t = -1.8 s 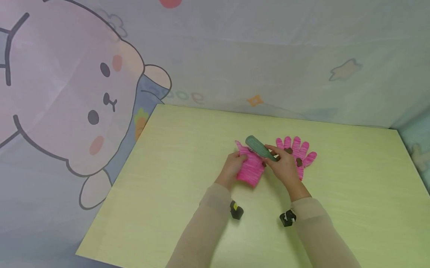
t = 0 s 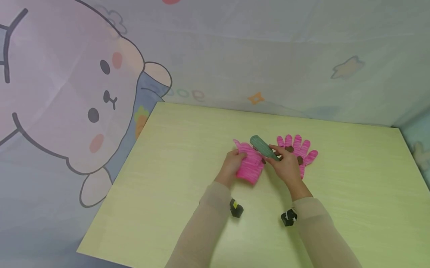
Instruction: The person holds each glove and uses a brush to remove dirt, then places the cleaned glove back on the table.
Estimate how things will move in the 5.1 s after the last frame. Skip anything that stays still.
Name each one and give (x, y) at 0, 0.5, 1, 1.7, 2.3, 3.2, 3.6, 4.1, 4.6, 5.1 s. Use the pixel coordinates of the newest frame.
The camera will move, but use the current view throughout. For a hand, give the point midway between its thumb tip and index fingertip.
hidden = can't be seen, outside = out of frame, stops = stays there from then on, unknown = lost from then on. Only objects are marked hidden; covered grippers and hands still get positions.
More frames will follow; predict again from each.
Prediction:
green scrubbing brush: (265, 148) (274, 146) (278, 150) (278, 149) (260, 153) stops
pink knit glove: (249, 162) (249, 160) (249, 158) (242, 156) (235, 153) stops
left hand: (243, 151) (242, 149) (242, 146) (241, 149) (239, 149) (236, 149) stops
right hand: (264, 150) (267, 150) (260, 152) (262, 150) (257, 155) (260, 154) (260, 154) (260, 155) (260, 154) (258, 157)

